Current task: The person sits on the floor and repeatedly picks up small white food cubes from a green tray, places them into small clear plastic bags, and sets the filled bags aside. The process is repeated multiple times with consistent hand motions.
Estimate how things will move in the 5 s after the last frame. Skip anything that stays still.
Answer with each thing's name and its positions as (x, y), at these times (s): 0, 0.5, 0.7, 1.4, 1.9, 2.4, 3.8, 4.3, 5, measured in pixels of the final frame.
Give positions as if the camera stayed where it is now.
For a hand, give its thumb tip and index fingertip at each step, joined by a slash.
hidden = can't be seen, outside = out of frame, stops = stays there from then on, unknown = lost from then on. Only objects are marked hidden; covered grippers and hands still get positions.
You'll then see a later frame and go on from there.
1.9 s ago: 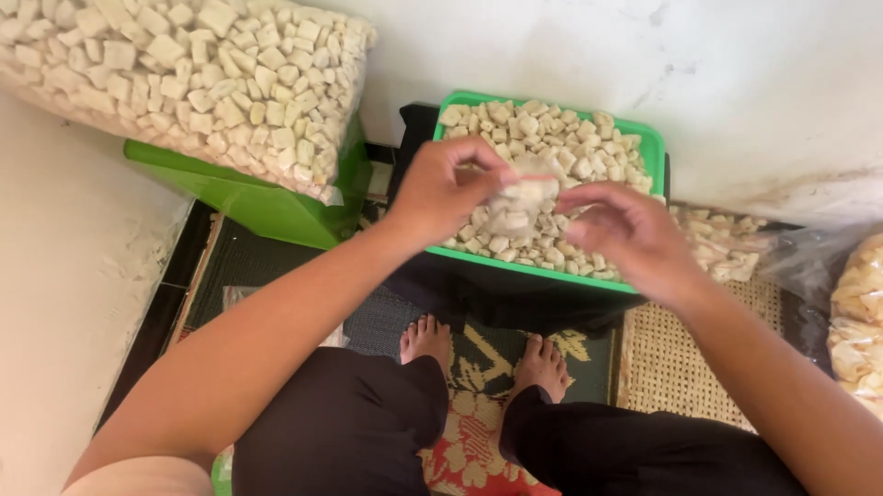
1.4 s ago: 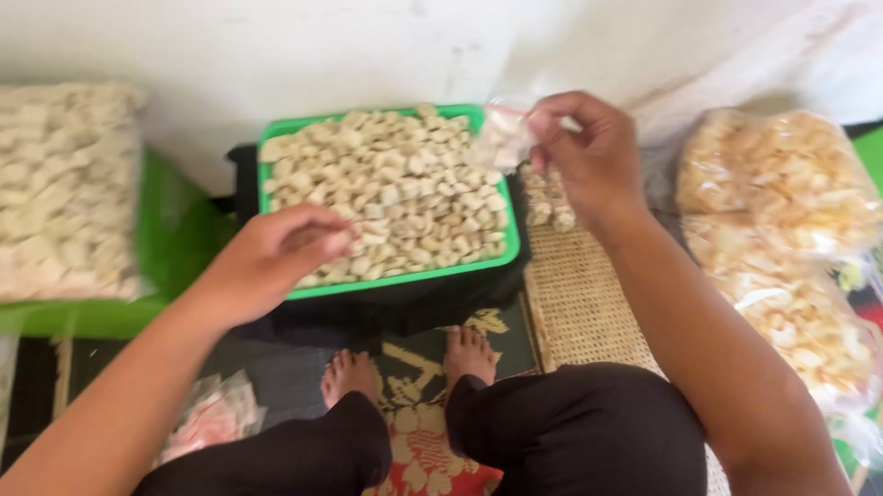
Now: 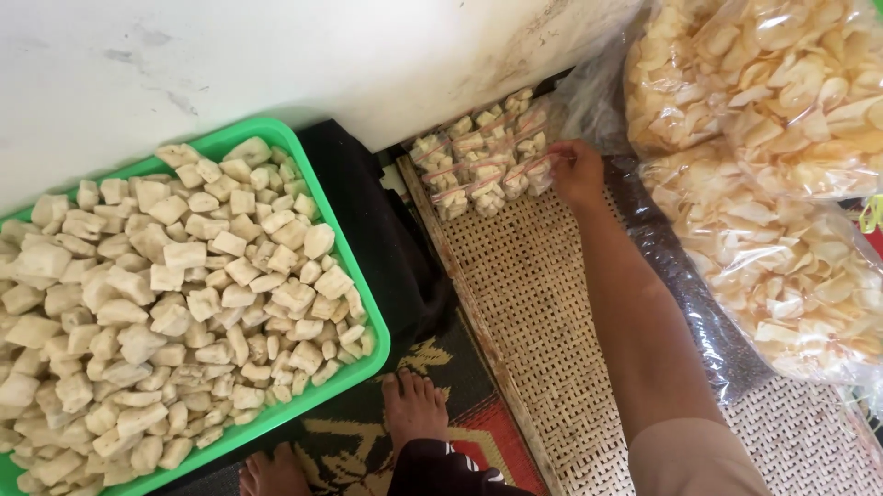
left hand: (287, 453)/(288, 448) (284, 452)/(287, 447) (287, 452)/(289, 446) outside outside outside outside unknown
right hand: (558, 155)/(549, 150) (545, 181)/(543, 177) (545, 188)/(544, 185) outside outside outside outside unknown

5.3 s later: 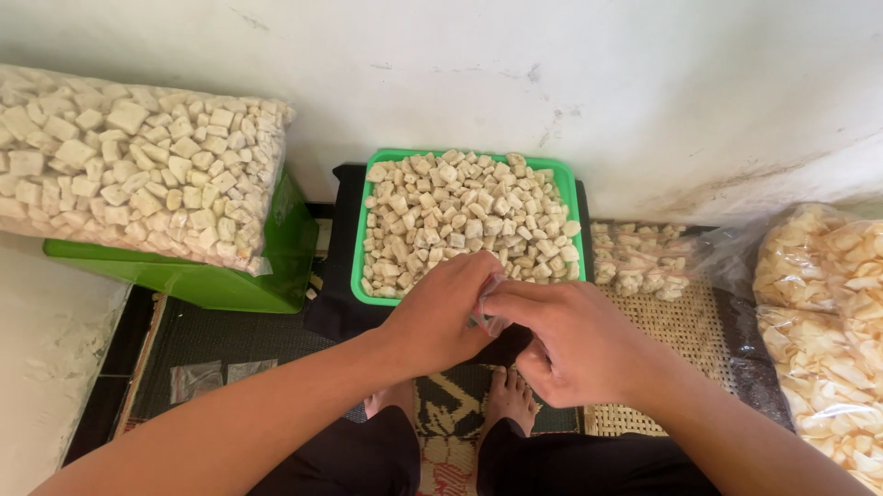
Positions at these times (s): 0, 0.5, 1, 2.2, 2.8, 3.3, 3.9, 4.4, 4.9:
small clear zip bag with red seal: (487, 313) (481, 316) (470, 319) (443, 275) (442, 274) (445, 287) (432, 285) (434, 288) (442, 296)
white food cube: hidden hidden hidden (472, 232) (444, 269) hidden hidden hidden hidden
left hand: (503, 323)/(497, 291) (506, 336)/(503, 289) (499, 340)/(491, 318) (472, 298)/(455, 268) (474, 297)/(455, 260) (481, 317)/(478, 276) (464, 300)/(468, 271) (466, 303)/(465, 275) (476, 313)/(478, 285)
right hand: (534, 340)/(481, 320) (507, 372)/(476, 321) (497, 341)/(467, 317) (477, 248)/(479, 221) (461, 280)/(449, 281) (481, 268)/(463, 271) (498, 244)/(495, 227) (492, 252)/(492, 237) (469, 267)/(466, 250)

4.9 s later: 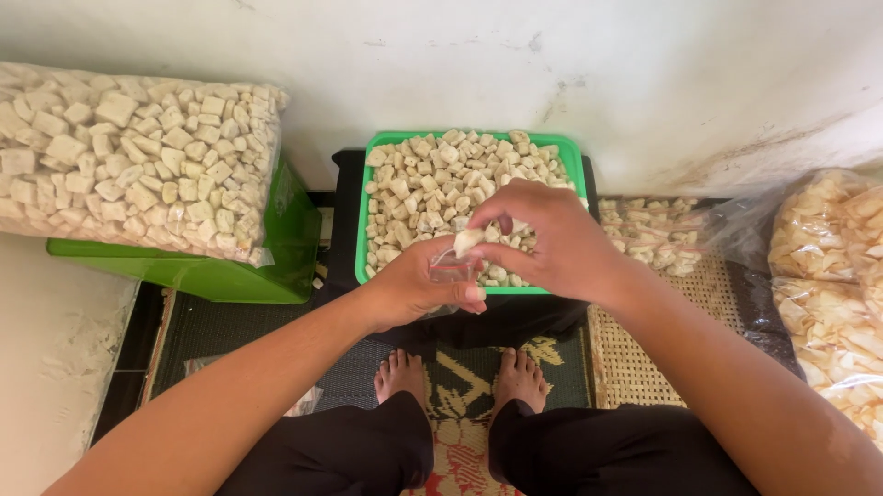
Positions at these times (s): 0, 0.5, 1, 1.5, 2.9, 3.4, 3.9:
small clear zip bag with red seal: (448, 278) (458, 291) (455, 296) (445, 265) (456, 277) (478, 249) (482, 254)
white food cube: (468, 241) (463, 283) hidden hidden hidden hidden hidden
left hand: (484, 294)/(485, 266) (476, 281)/(490, 281) (466, 252)/(471, 302) (424, 209)/(464, 266) (460, 216)/(487, 253) (481, 268)/(489, 266) (474, 264)/(486, 261)
right hand: (475, 247)/(471, 230) (491, 271)/(459, 270) (483, 280)/(465, 290) (506, 265)/(500, 248) (460, 269)/(461, 256) (483, 244)/(493, 234) (489, 235)/(500, 242)

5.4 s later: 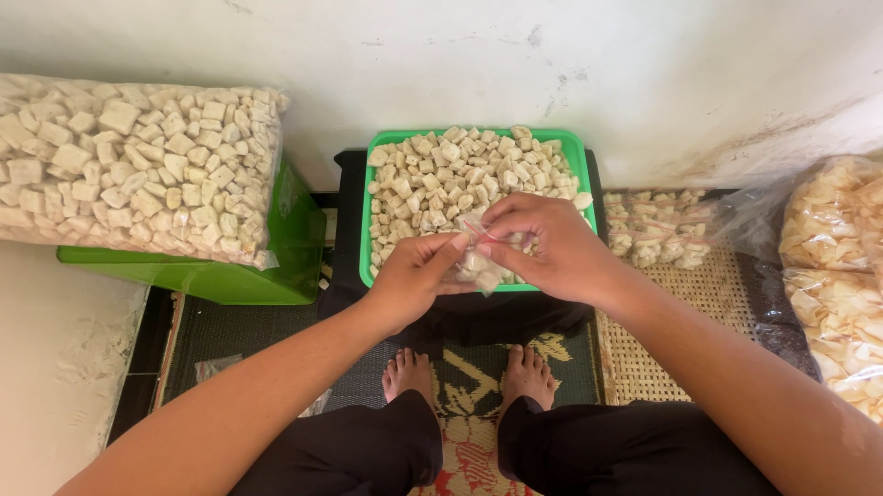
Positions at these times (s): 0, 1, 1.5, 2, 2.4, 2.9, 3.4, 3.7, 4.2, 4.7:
small clear zip bag with red seal: (480, 255) (461, 264) (457, 260) (461, 264) (466, 278) (458, 269) (458, 267) (460, 274) (466, 261) (466, 275)
white food cube: hidden hidden hidden (499, 227) (469, 248) (463, 258) hidden hidden hidden hidden
left hand: (464, 235)/(484, 246) (440, 217)/(486, 266) (416, 211)/(476, 267) (433, 213)/(480, 277) (468, 230)/(502, 272) (459, 213)/(489, 252) (455, 212)/(477, 246) (449, 219)/(488, 254) (446, 222)/(491, 263) (459, 232)/(500, 279)
right hand: (486, 247)/(482, 245) (489, 227)/(481, 228) (528, 245)/(519, 239) (516, 205)/(504, 219) (474, 242)/(472, 241) (479, 266)/(461, 251) (479, 269)/(473, 259) (470, 266)/(471, 265) (486, 271)/(493, 260) (472, 267)/(476, 268)

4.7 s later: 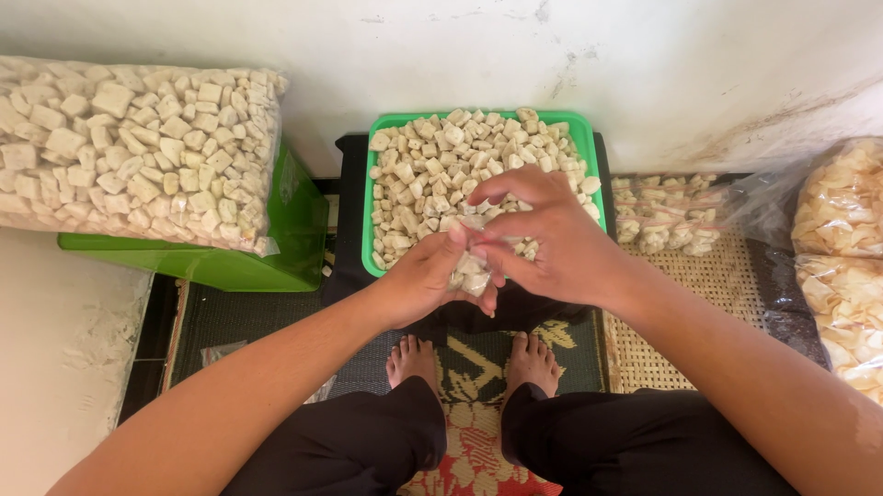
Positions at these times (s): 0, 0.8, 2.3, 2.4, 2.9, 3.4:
small clear zip bag with red seal: (470, 260) (454, 250) (471, 269) (471, 269) (466, 265) (471, 271)
left hand: (462, 216)/(505, 264) (428, 198)/(477, 252) (465, 216)/(502, 260) (466, 215)/(500, 259) (459, 207)/(495, 234) (465, 218)/(498, 247)
right hand: (476, 253)/(481, 254) (524, 200)/(519, 201) (483, 235)/(491, 221) (486, 240)/(489, 225) (481, 254)/(481, 235) (483, 247)/(482, 238)

